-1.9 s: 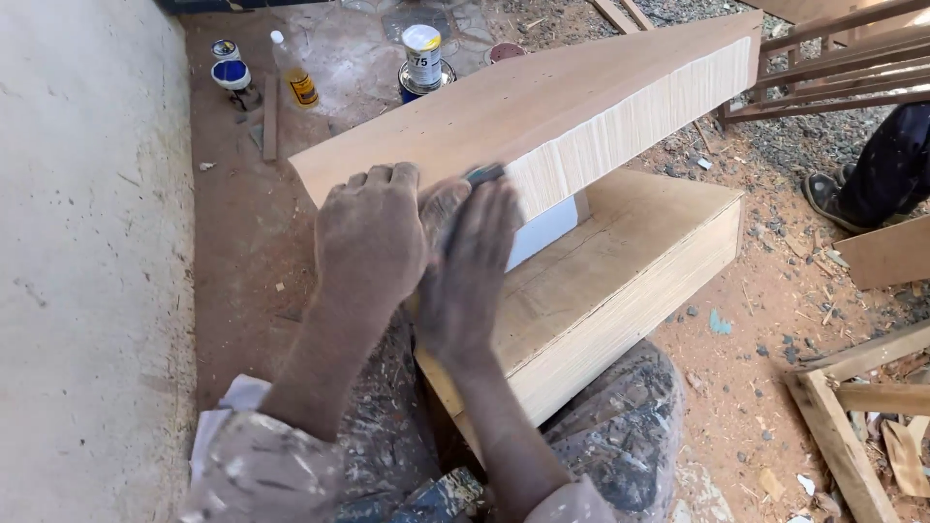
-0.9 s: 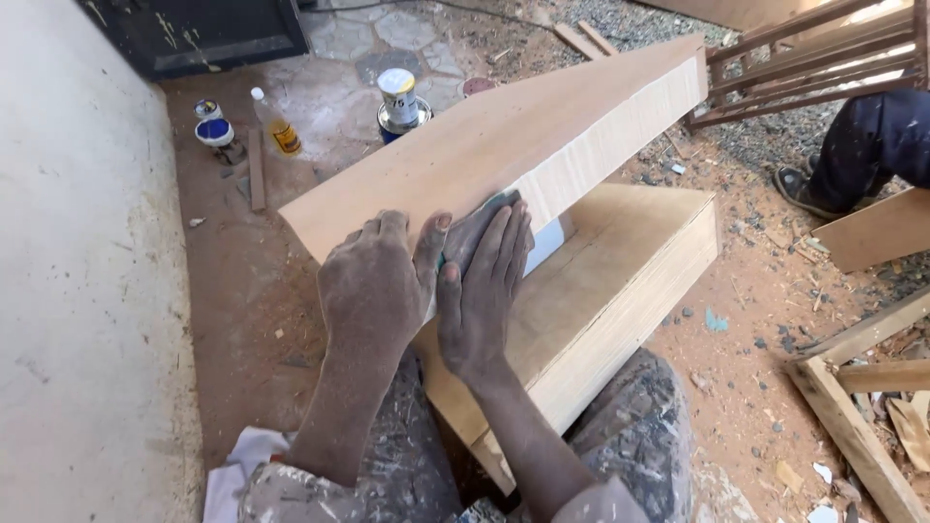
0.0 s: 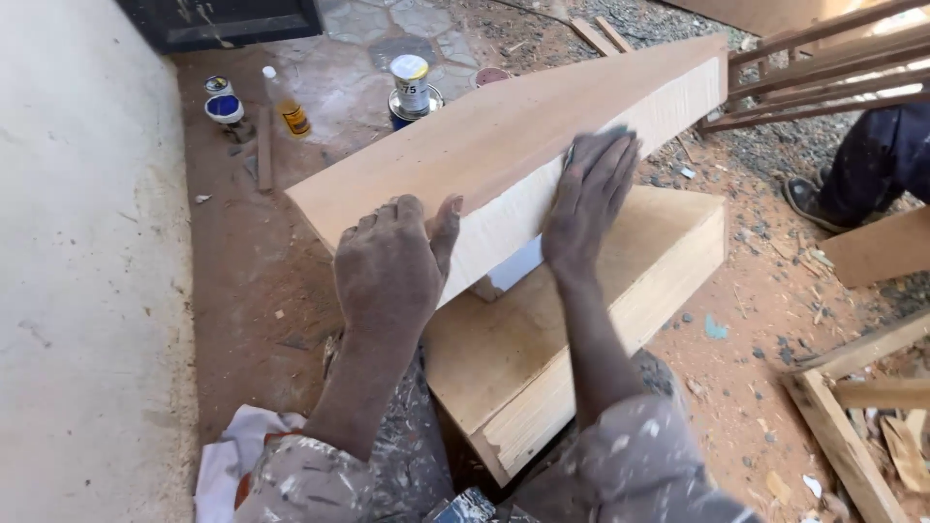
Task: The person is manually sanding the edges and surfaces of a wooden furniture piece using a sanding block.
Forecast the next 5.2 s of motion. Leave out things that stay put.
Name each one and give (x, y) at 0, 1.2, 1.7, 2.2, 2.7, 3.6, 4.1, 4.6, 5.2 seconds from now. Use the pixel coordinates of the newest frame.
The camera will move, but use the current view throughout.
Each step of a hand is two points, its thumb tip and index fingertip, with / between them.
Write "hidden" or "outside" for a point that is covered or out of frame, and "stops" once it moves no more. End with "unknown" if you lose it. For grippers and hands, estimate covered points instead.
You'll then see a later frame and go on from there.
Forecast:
dark sandpaper block with teal backing: (593, 153) (545, 215) (518, 223) (558, 200) (697, 115) (353, 424) (398, 373) (389, 345) (342, 233)
two-tier wooden furniture piece: (523, 250) (586, 254) (581, 253) (611, 242) (580, 249) (529, 278) (542, 274) (541, 276) (543, 268)
left hand: (483, 224)/(435, 228) (444, 249)/(420, 245) (449, 248)/(427, 243) (463, 241)/(443, 241) (461, 231)/(446, 233) (329, 403)/(357, 400) (389, 351)/(370, 320) (409, 321)/(358, 299) (362, 208)/(303, 197)
right hand: (502, 275)/(559, 227) (527, 255)/(569, 197) (505, 263)/(546, 205) (520, 217)/(585, 174) (685, 120)/(726, 104) (384, 509)/(335, 433) (428, 274)/(406, 247) (418, 251)/(399, 244) (414, 237)/(399, 239)

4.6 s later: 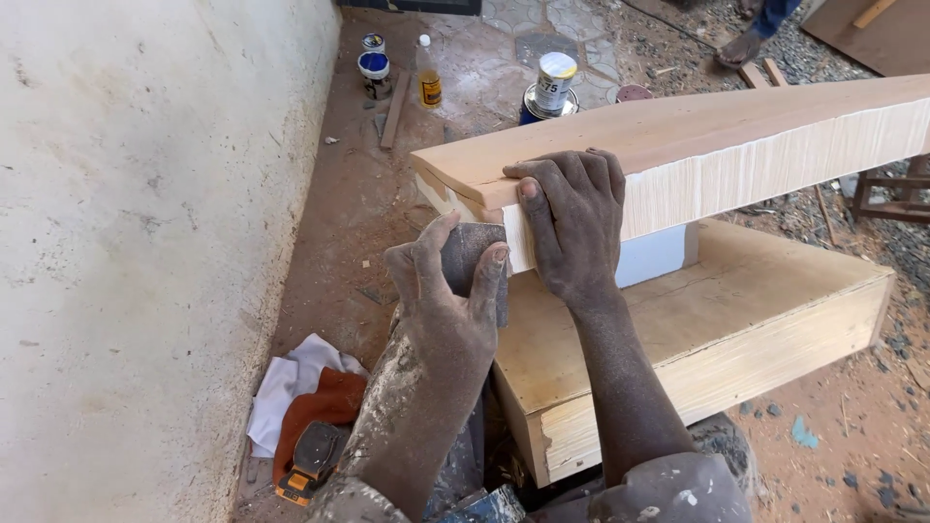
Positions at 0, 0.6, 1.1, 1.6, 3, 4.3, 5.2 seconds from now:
dark sandpaper block with teal backing: (474, 267) (458, 139) (494, 255) (470, 197) (485, 248) (495, 255) (496, 242)
left hand: (501, 248)/(454, 213) (482, 120)/(433, 87) (531, 259)/(480, 215) (499, 182)/(469, 154) (518, 237)/(457, 208) (528, 252)/(469, 220) (525, 237)/(474, 204)
right hand: (528, 178)/(506, 172) (533, 156)/(511, 162) (552, 167)/(503, 163) stops

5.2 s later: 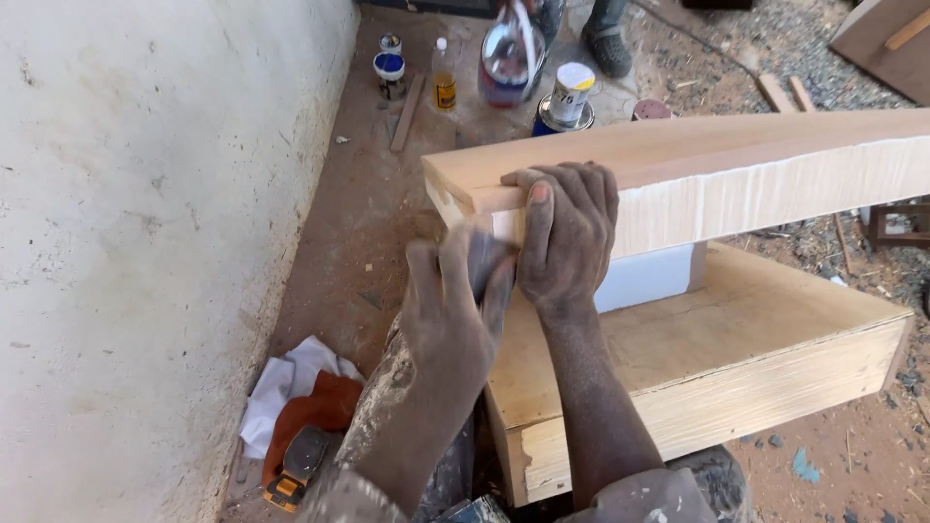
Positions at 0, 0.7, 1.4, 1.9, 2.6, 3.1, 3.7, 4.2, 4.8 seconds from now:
dark sandpaper block with teal backing: (487, 261) (485, 236) (478, 204) (484, 254) (476, 245) (472, 259) (478, 260) (484, 272) (440, 291)
two-tier wooden furniture piece: (645, 269) (653, 269) (659, 274) (665, 274) (666, 277) (658, 275) (664, 272) (669, 280) (653, 239)
left hand: (517, 258)/(467, 222) (521, 231)/(461, 190) (514, 204)/(450, 161) (522, 253)/(460, 211) (512, 239)/(455, 203) (509, 251)/(450, 221) (513, 249)/(456, 223) (526, 277)/(468, 236) (466, 266)/(427, 234)
right hand: (548, 187)/(505, 181) (554, 179)/(509, 176) (552, 179)/(510, 172) (554, 177)/(511, 170) (554, 180)/(512, 177) (552, 179)/(512, 174) (557, 173)/(516, 166) (554, 175)/(510, 171) (494, 211)/(515, 157)

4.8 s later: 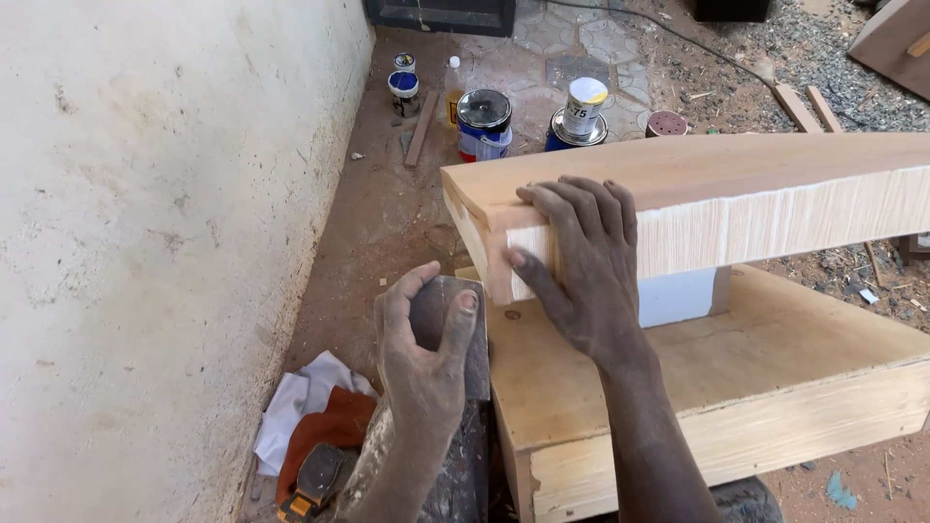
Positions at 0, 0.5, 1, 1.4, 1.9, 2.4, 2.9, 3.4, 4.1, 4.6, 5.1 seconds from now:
dark sandpaper block with teal backing: (448, 328) (472, 261) (473, 264) (494, 263) (494, 261) (485, 239) (477, 250) (485, 275) (481, 249) (491, 272) (492, 263)
two-tier wooden furniture piece: (668, 285) (634, 227) (665, 232) (675, 249) (682, 256) (687, 275) (696, 280) (704, 296) (693, 301) (691, 296) (695, 308)
left hand: (474, 305)/(436, 269) (508, 254)/(448, 217) (513, 257)/(444, 227) (529, 261)/(475, 228) (520, 260)/(473, 224) (528, 232)/(469, 199) (525, 238)/(461, 210) (527, 270)/(461, 246) (529, 247)/(462, 213) (532, 271)/(469, 240) (534, 258)/(467, 227)
right hand: (503, 251)/(526, 195) (539, 209)/(526, 194) (544, 190)/(529, 180) (562, 202)/(533, 186) (565, 205)/(537, 190) (566, 209)/(532, 195) (562, 210)/(531, 197) (568, 223)/(532, 208) (563, 226)/(532, 213) (569, 221)/(535, 204) (571, 228)/(534, 216)

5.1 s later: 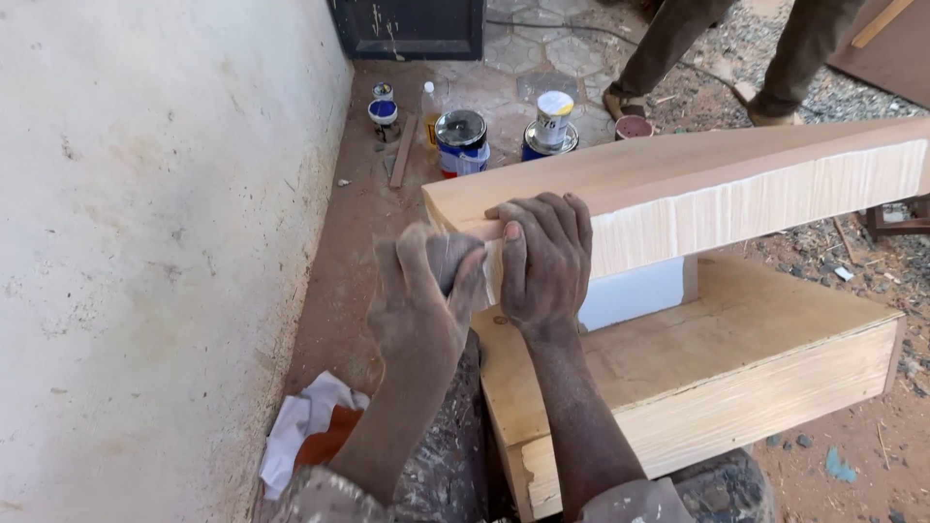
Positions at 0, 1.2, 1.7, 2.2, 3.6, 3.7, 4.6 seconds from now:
dark sandpaper block with teal backing: (452, 260) (452, 254) (443, 237) (461, 283) (432, 264) (447, 286) (374, 342)
two-tier wooden furniture piece: (634, 282) (619, 285) (612, 283) (609, 283) (594, 290) (600, 279) (585, 229)
left hand: (490, 252)/(426, 230) (487, 244)/(421, 226) (479, 232)/(417, 211) (493, 283)/(443, 256) (473, 250)/(408, 237) (490, 279)/(425, 257) (403, 329)/(352, 319)
right hand: (517, 222)/(487, 215) (513, 222)/(484, 212) (512, 222)/(482, 211) (509, 224)/(478, 208) (496, 219)/(470, 211) (499, 215)/(468, 204) (462, 264)/(489, 188)

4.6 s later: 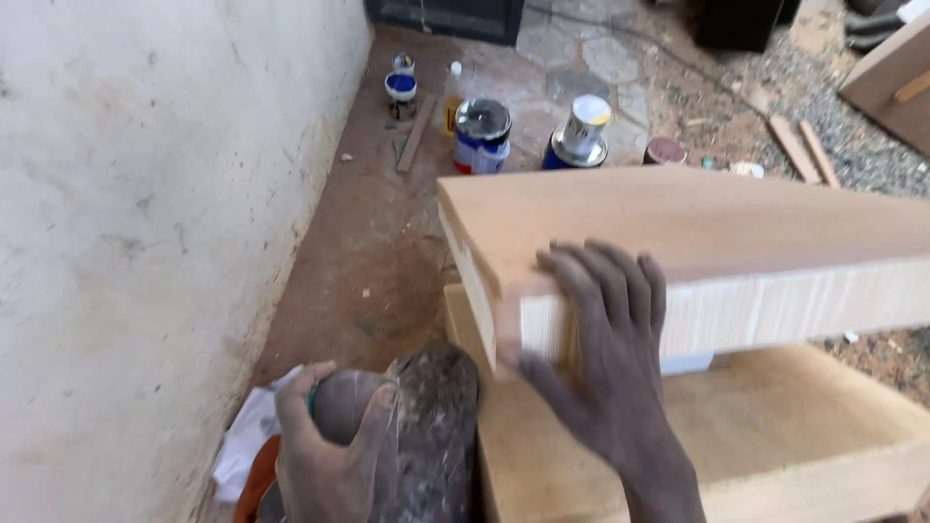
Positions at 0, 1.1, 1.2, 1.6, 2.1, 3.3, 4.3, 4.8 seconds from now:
dark sandpaper block with teal backing: (353, 411) (458, 415) (470, 405) (455, 399) (464, 355) (508, 346) (503, 356) (506, 373)
two-tier wooden furniture piece: (671, 352) (664, 377) (664, 377) (664, 377) (678, 396) (710, 411) (716, 421) (723, 413)
left hand: (392, 402)/(329, 374) (436, 407)/(383, 346) (433, 414)/(357, 345) (478, 404)/(410, 323) (507, 345)/(415, 302) (554, 349)/(481, 293) (550, 356)/(461, 298) (551, 389)/(481, 315)
right hand: (491, 357)/(542, 261) (513, 404)/(495, 386) (509, 396)/(506, 374) (562, 376)/(519, 371) (542, 276)/(533, 291) (602, 272)/(547, 272) (624, 269)/(554, 270) (635, 258)/(561, 265)

